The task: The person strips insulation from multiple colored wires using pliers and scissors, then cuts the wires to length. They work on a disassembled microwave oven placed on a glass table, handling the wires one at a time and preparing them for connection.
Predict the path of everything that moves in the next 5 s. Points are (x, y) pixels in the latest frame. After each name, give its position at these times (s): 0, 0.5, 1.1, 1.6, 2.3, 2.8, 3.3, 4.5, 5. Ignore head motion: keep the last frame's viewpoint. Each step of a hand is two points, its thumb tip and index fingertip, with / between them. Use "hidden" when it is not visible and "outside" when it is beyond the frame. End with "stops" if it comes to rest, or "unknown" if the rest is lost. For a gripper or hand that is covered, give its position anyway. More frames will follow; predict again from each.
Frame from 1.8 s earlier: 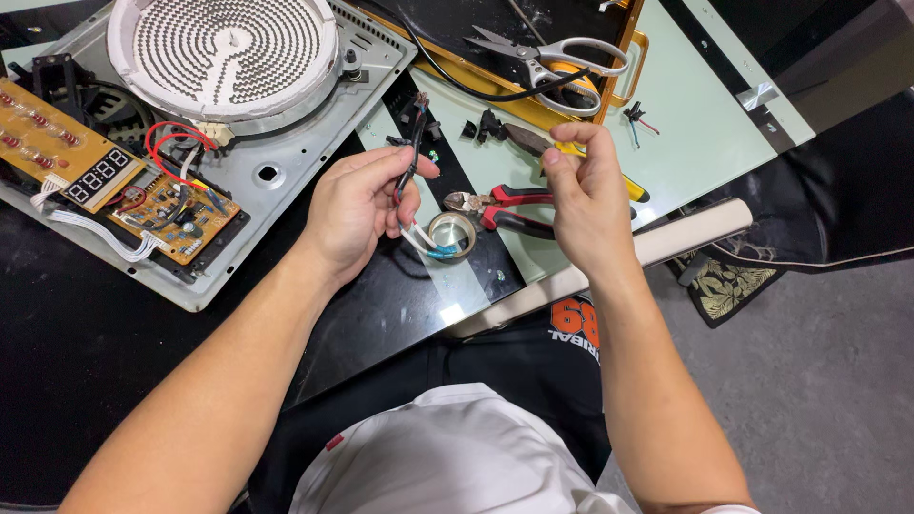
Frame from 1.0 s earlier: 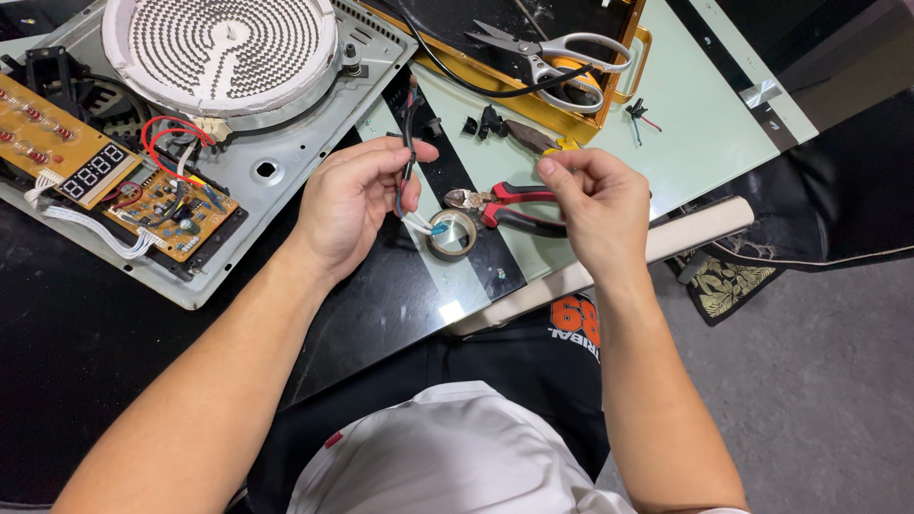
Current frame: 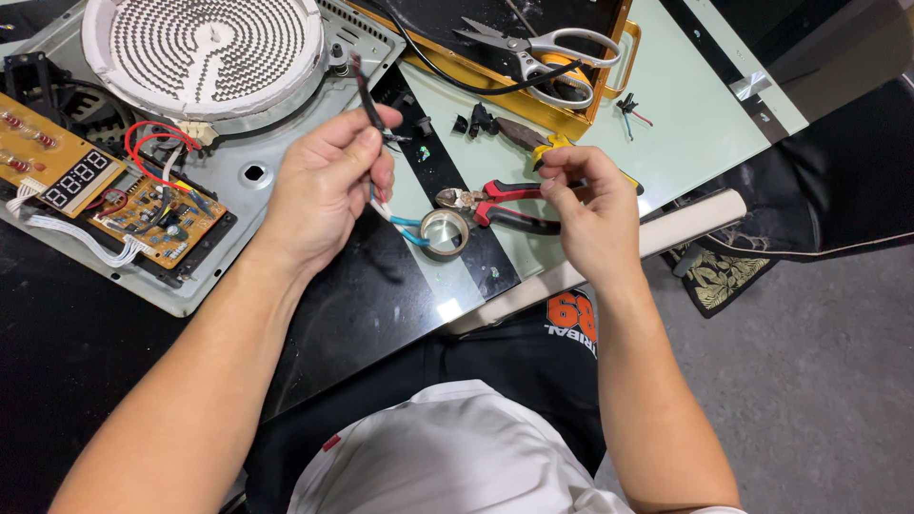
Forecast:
short black cable with colored wires: (383, 140) (371, 133) (348, 142) (374, 153) (381, 164) (379, 163) (373, 163) (381, 134) (407, 153)
silver scissors: (530, 53) (530, 53) (530, 53) (530, 53) (530, 53) (524, 47) (527, 52) (518, 195) (500, 105)
left hand: (372, 134)/(397, 124) (368, 126)/(377, 117) (346, 120)/(363, 109) (366, 139)/(386, 132) (373, 147)/(403, 139) (368, 147)/(396, 142) (362, 142)/(392, 135) (384, 138)/(402, 133) (415, 169)/(421, 150)
right hand: (542, 181)/(544, 156) (464, 157)/(455, 133) (432, 175)/(422, 134) (568, 179)/(584, 171) (577, 100)/(573, 88) (566, 84)/(557, 41) (568, 96)/(563, 34) (519, 233)/(509, 197) (448, 138)/(486, 88)

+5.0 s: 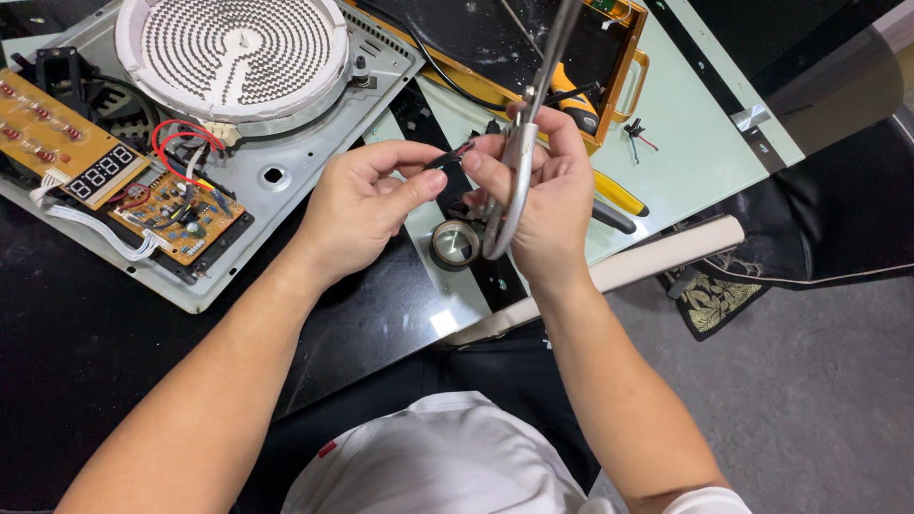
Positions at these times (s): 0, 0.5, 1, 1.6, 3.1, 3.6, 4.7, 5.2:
short black cable with colored wires: (433, 166) (431, 167) (413, 203) (422, 198) (441, 167) (450, 161) (412, 152) (402, 197)
silver scissors: (526, 126) (526, 130) (517, 132) (527, 125) (539, 125) (540, 126) (524, 247) (587, 242)
left hand: (439, 181)/(444, 163) (432, 168)/(445, 170) (437, 173)/(444, 175) (433, 178)/(436, 166) (435, 178)/(430, 172) (439, 179)/(446, 155) (409, 163)/(421, 117) (429, 201)/(434, 171)
right hand: (474, 153)/(512, 109) (476, 157)/(495, 124) (461, 169)/(493, 129) (471, 159)/(495, 124) (472, 161)/(513, 123) (482, 151)/(509, 123) (502, 284)/(500, 227) (584, 277)/(555, 241)

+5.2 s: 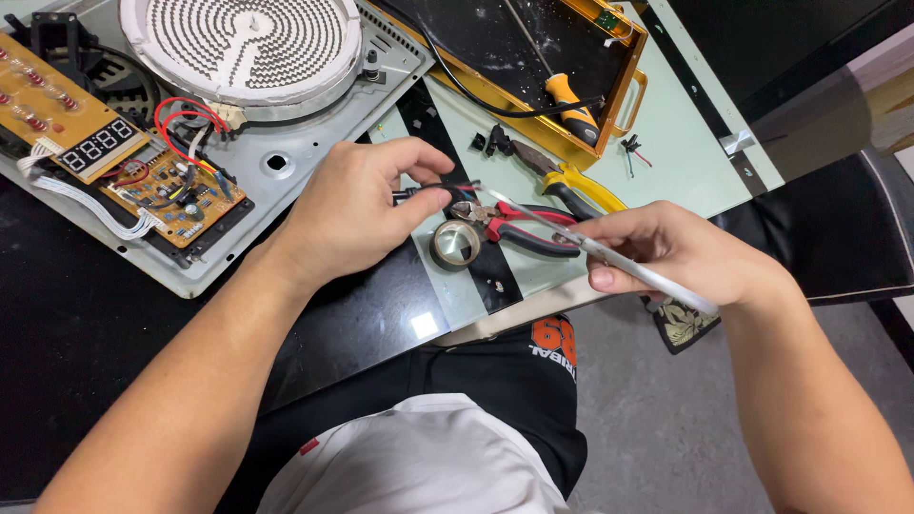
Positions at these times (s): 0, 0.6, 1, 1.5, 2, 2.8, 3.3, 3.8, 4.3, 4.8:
short black cable with colored wires: (414, 191) (413, 207) (411, 215) (413, 214) (414, 218) (422, 221) (419, 224) (418, 232) (421, 239) (423, 244)
silver scissors: (593, 247) (584, 260) (578, 263) (573, 272) (568, 277) (573, 281) (571, 285) (569, 290) (567, 295) (566, 299)
left hand: (442, 197)/(447, 168) (446, 218)/(448, 180) (442, 233)/(444, 218) (442, 234)/(443, 219) (441, 237)/(447, 217) (452, 240)/(455, 209) (446, 235)/(463, 211) (446, 251)/(471, 196) (456, 262)/(483, 193) (450, 269)/(480, 198)
right hand: (587, 281)/(558, 245) (595, 292)/(560, 272) (590, 301)/(554, 263) (579, 300)/(547, 276) (569, 313)/(542, 279) (581, 316)/(551, 295) (579, 320)/(550, 300) (576, 333)/(547, 300) (574, 335)/(555, 311) (562, 340)/(554, 318)

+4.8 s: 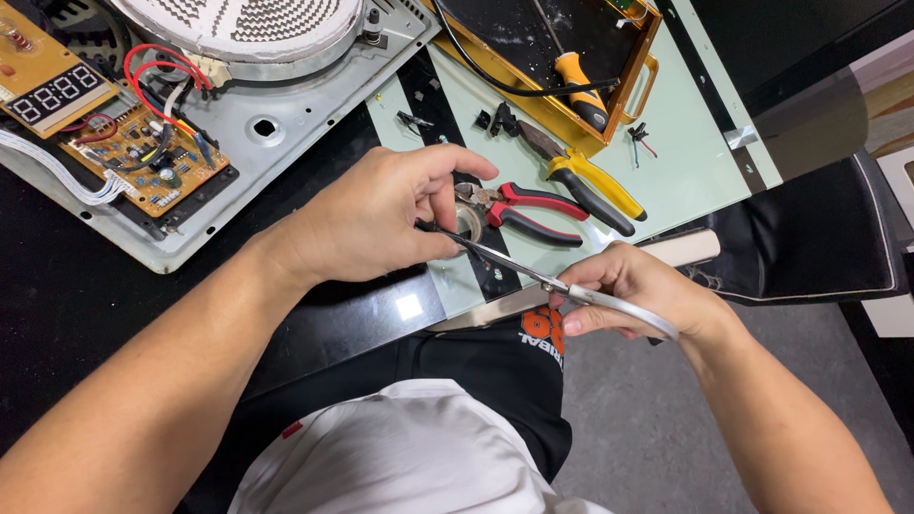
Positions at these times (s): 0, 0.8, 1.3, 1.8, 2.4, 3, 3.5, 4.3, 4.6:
short black cable with colored wires: (426, 226) (426, 195) (435, 195) (438, 204) (442, 199) (437, 191) (428, 165) (428, 147) (418, 167)
silver scissors: (568, 290) (585, 255) (573, 269) (590, 268) (585, 276) (593, 272) (588, 174) (584, 146) (581, 130)
left hand: (453, 254)/(489, 179) (451, 216)/(464, 156) (454, 212)/(472, 160) (462, 223)/(481, 162) (469, 218)/(483, 157) (465, 211)/(475, 152) (465, 179)/(462, 136) (446, 133)/(453, 111) (447, 129)/(450, 112)
right hand: (564, 332)/(554, 309) (564, 297)/(576, 247) (559, 316)/(563, 268) (580, 311)/(559, 282) (577, 314)/(558, 294) (586, 307)/(565, 284) (564, 218)/(596, 180) (470, 130)/(469, 109) (460, 124)/(458, 114)

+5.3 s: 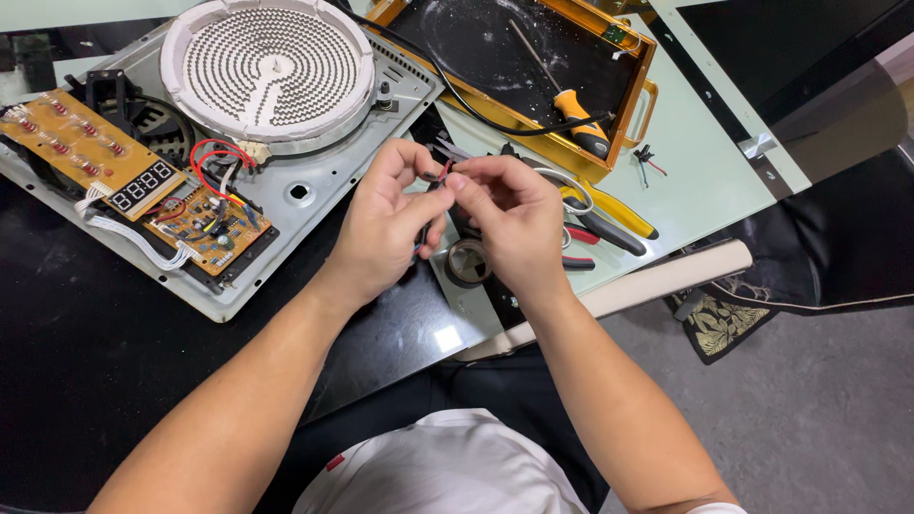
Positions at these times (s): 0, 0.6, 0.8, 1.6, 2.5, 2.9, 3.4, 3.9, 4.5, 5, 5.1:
short black cable with colored wires: (428, 203) (428, 194) (436, 188) (428, 215) (423, 231) (417, 196) (412, 218) (425, 226) (432, 198) (420, 201) (418, 202)
silver scissors: (540, 177) (540, 177) (540, 177) (540, 177) (540, 177) (514, 179) (500, 182) stops
red and black cutting pliers: (568, 247) (568, 247) (568, 247) (568, 247) (568, 247) (568, 247) (517, 237) (516, 230) (543, 202) (557, 228) (557, 225)
left hand: (446, 194)/(430, 175) (450, 190)/(444, 179) (450, 192)/(445, 179) (448, 198)/(442, 185) (455, 198)/(449, 189) (446, 196)/(427, 181) (430, 184)/(436, 173) (445, 192)/(443, 187) (442, 184)/(436, 177) stops
right hand: (455, 179)/(457, 170) (465, 187)/(460, 185) (465, 191)/(460, 193) (473, 192)/(468, 191) (554, 243)/(571, 231) (537, 208)/(539, 178) (556, 274)/(556, 240) (530, 268)/(576, 236) (565, 237)/(547, 246) (523, 286)/(558, 307) (525, 284)/(541, 292)

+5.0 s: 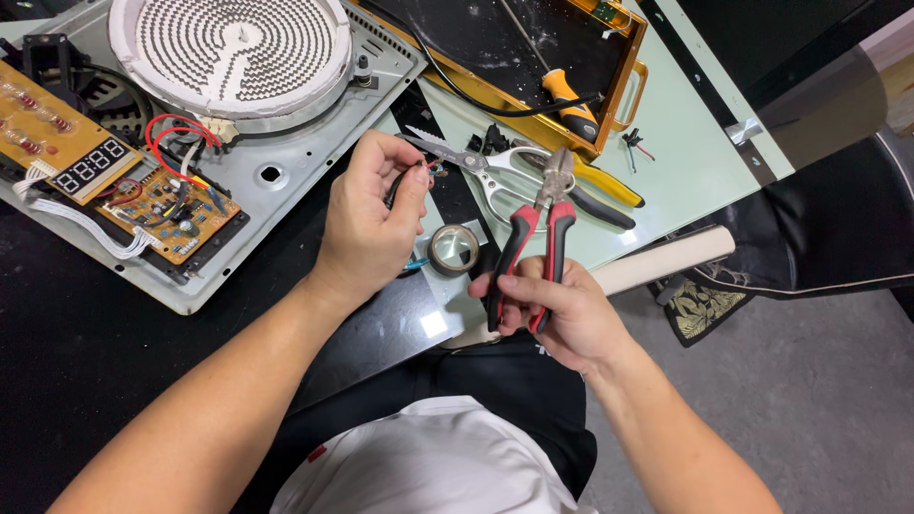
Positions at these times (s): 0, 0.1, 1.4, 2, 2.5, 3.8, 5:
short black cable with colored wires: (398, 186) (397, 186) (389, 187) (431, 222) (382, 175) (397, 189) (407, 193)
red and black cutting pliers: (544, 214) (544, 212) (524, 249) (548, 183) (529, 174) (458, 234) (462, 230)
left hand: (426, 171)/(418, 164) (425, 171)/(416, 165) (424, 187)/(412, 169) (446, 202)/(439, 195) (402, 157)/(390, 151) (417, 172)/(410, 166) (424, 180)/(418, 174)
right hand: (508, 275)/(544, 297) (510, 273)/(527, 281) (483, 301)/(490, 282) (492, 229)/(524, 239) (500, 251)/(503, 213) (471, 326)/(442, 270) (473, 309)/(464, 276)

